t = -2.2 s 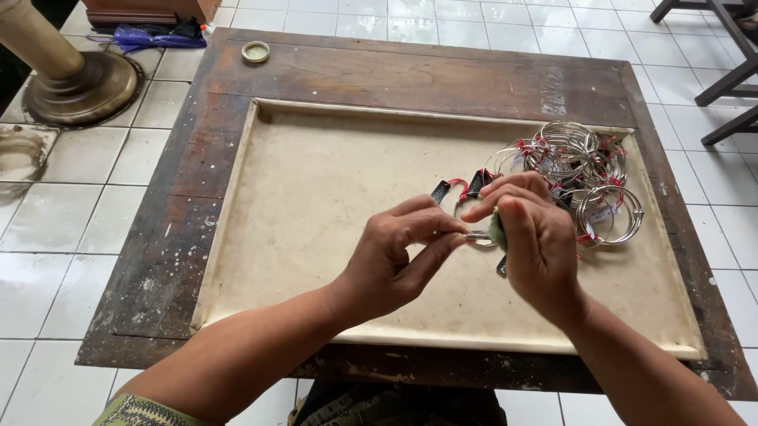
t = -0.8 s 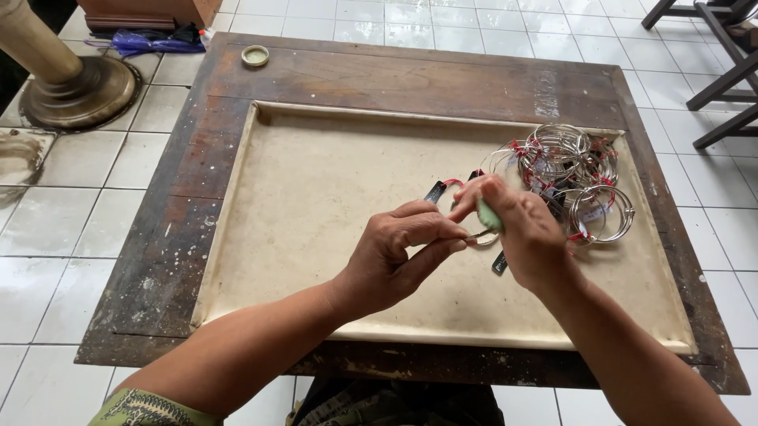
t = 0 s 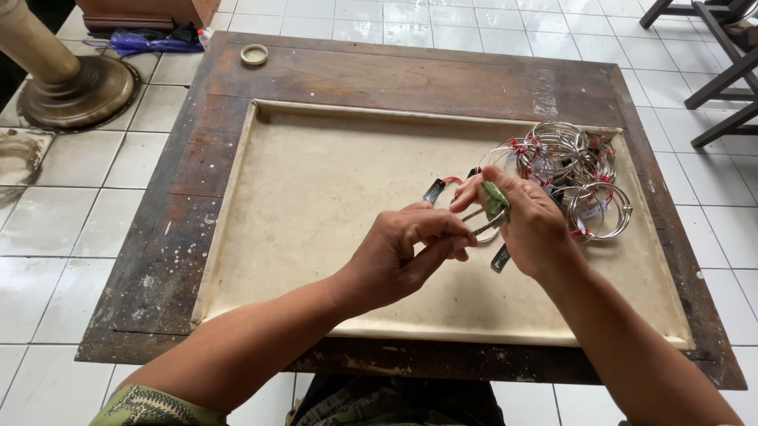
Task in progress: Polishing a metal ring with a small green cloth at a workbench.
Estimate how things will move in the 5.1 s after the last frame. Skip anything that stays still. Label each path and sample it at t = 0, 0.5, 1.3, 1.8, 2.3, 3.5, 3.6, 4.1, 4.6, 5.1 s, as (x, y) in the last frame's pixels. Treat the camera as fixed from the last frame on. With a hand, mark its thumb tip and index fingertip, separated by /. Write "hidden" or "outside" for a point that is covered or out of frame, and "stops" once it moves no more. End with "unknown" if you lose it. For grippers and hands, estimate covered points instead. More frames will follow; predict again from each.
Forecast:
small green polishing cloth: (494, 201) (475, 222) (464, 235) (466, 232) (490, 200) (464, 233) (472, 217) (481, 206) (459, 231) (482, 207)
right hand: (492, 168)/(463, 202) (480, 199)/(461, 225) (466, 213)/(471, 231) (471, 204)/(476, 245) (496, 166)/(477, 212) (471, 207)/(477, 250) (480, 186)/(473, 240) (486, 182)/(469, 207) (461, 205)/(455, 226) (486, 178)/(464, 208)

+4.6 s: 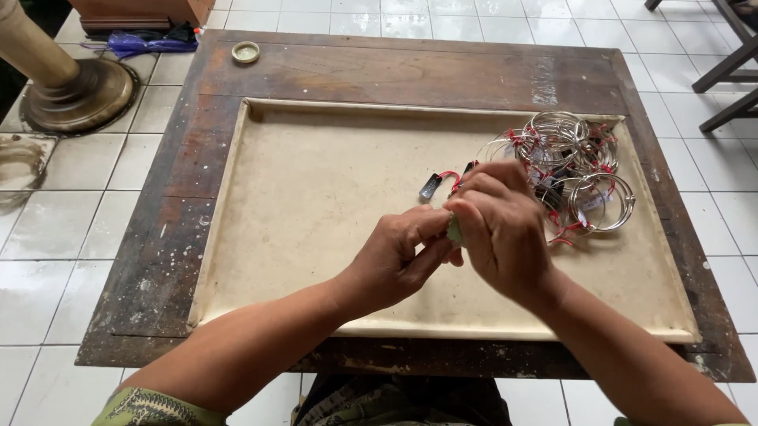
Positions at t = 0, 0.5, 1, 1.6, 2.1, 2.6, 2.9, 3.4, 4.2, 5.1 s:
small green polishing cloth: (455, 230) (479, 203) (486, 199) (478, 200) (492, 195) (489, 196) (456, 235) (471, 220) (490, 196) (449, 218)
silver bangle with black tag: (475, 221) (477, 222) (476, 217) (475, 218) (479, 216) (480, 218) (475, 221) (467, 227) (468, 202) (432, 192)
left hand: (459, 239)/(462, 254) (466, 245)/(474, 255) (459, 232)/(464, 249) (464, 237)/(476, 249) (465, 237)/(472, 251) (460, 239)/(475, 252) (459, 241)/(466, 256) (459, 232)/(470, 241) (442, 206)/(458, 209) (411, 160)/(433, 152)
right hand: (455, 203)/(451, 224) (482, 174)/(461, 205) (485, 163)/(449, 197) (481, 169)/(461, 205) (496, 169)/(458, 204) (485, 162)/(467, 209) (455, 213)/(461, 225) (482, 199)/(460, 213) (496, 158)/(491, 221) (443, 219)/(437, 213)

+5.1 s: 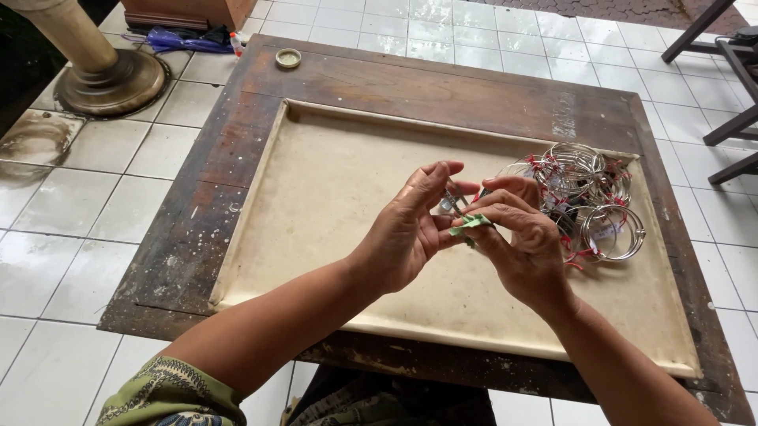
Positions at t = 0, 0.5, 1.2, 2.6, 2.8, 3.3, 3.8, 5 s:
small green polishing cloth: (470, 226) (457, 232) (461, 232) (488, 201) (489, 200) (467, 230) (470, 229) (466, 206)
silver bangle with black tag: (456, 201) (447, 208) (454, 197) (485, 220) (489, 222) (462, 250) (463, 255) (461, 231)
left hand: (439, 169)/(458, 165) (429, 170)/(445, 170) (436, 174)/(461, 171) (492, 255)/(502, 213) (498, 244)/(501, 222) (490, 263)/(489, 246) (492, 265)/(487, 263) (462, 229)/(465, 234)
right hand: (466, 226)/(459, 221) (453, 234)/(450, 226) (461, 235)/(450, 229) (483, 205)/(480, 190) (492, 199)/(489, 187) (494, 233)/(480, 226) (499, 236)/(478, 229) (465, 219)/(463, 207)

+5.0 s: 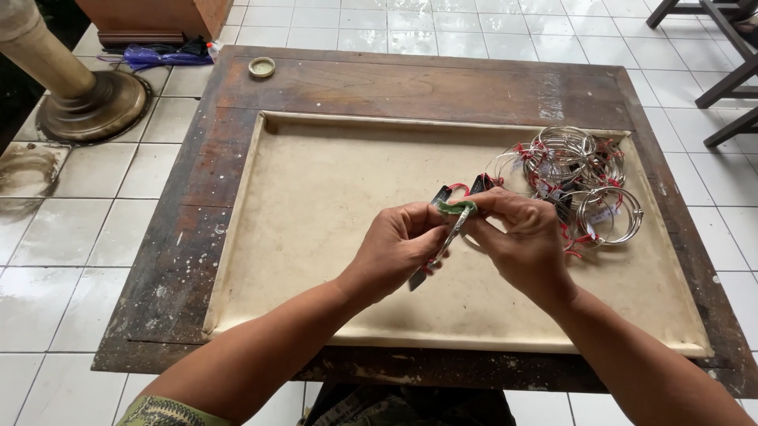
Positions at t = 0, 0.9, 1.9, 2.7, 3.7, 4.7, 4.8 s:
small green polishing cloth: (454, 207) (455, 213) (458, 213) (470, 211) (467, 208) (465, 204) (482, 191)
silver bangle with black tag: (451, 233) (449, 238) hidden hidden hidden (490, 220) (483, 215)
left hand: (453, 231)/(456, 235) (457, 229)/(469, 252) (463, 240)/(467, 264) (479, 237)/(490, 261) (477, 235)/(487, 254) (482, 252)/(485, 272) (478, 241)/(483, 266)
right hand: (454, 220)/(451, 209) (464, 217)/(455, 205) (471, 214)/(457, 208) (486, 209)/(470, 206) (483, 216)/(474, 207) (460, 207)/(460, 203) (476, 191)/(477, 185)

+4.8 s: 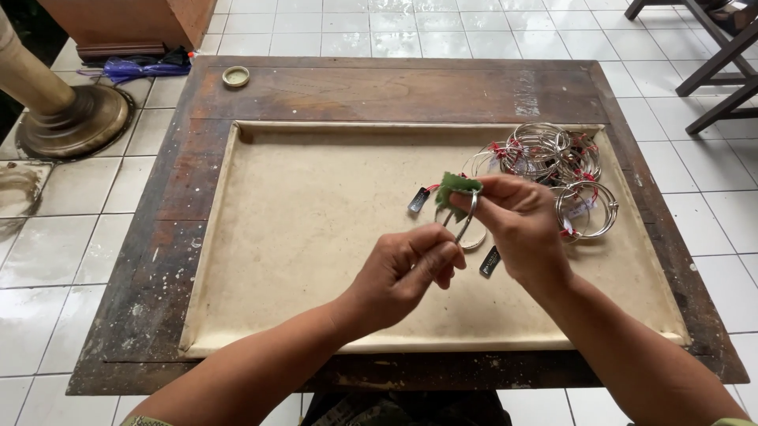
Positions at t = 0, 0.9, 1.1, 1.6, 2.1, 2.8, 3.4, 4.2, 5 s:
small green polishing cloth: (456, 193) (464, 197) (441, 222) (453, 201) (436, 216) (465, 232) (456, 225) (445, 213) (441, 210)
silver bangle with black tag: (457, 218) (463, 230) (462, 227) (461, 219) (454, 221) (444, 224) (444, 225) (457, 224) (450, 227)
left hand: (451, 245)/(458, 269) (456, 256)/(466, 273) (455, 253)/(463, 279) (458, 255)/(465, 261) (438, 229)/(453, 248) (420, 209)/(432, 230) (435, 223)/(442, 240) (448, 249)/(457, 260) (438, 230)/(454, 252)
right hand: (450, 194)/(451, 187) (460, 203)/(462, 194) (447, 235)/(446, 226) (449, 204)/(451, 194) (449, 218)/(438, 216) (461, 233)/(458, 231) (454, 237)/(453, 234) (447, 213)/(425, 212) (454, 198)/(441, 190)

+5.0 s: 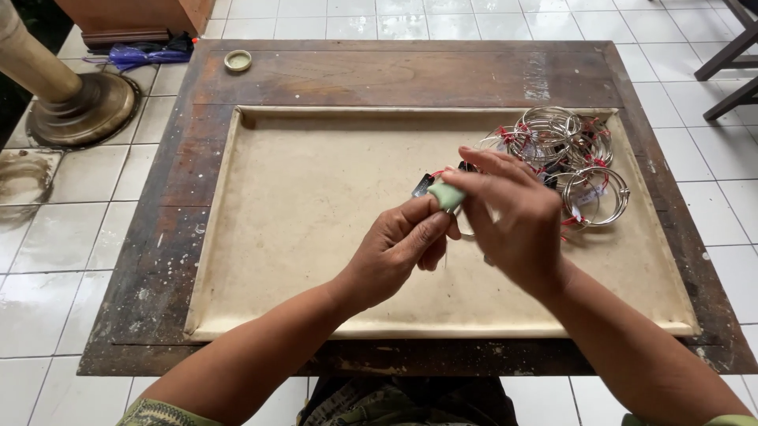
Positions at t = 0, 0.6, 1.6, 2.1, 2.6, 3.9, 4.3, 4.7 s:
small green polishing cloth: (445, 195) (449, 189) (446, 195) (456, 186) (455, 187) (446, 190) (438, 209) (561, 132)
silver bangle with black tag: (454, 213) (462, 192) (457, 209) (459, 198) (457, 207) (430, 187) (410, 183) (416, 200)
left hand: (442, 216)/(457, 238) (443, 216)/(454, 237) (448, 221)/(461, 245) (446, 214)/(461, 233) (447, 223)/(459, 244) (409, 179)/(422, 180) (394, 168)/(412, 128) (437, 226)/(437, 159)
right hand: (458, 183)/(445, 175) (445, 189)/(440, 202) (459, 191)/(439, 186) (463, 186)/(447, 186) (464, 182)/(449, 175) (455, 201)/(446, 192) (448, 218)/(430, 196) (559, 134)/(561, 116)

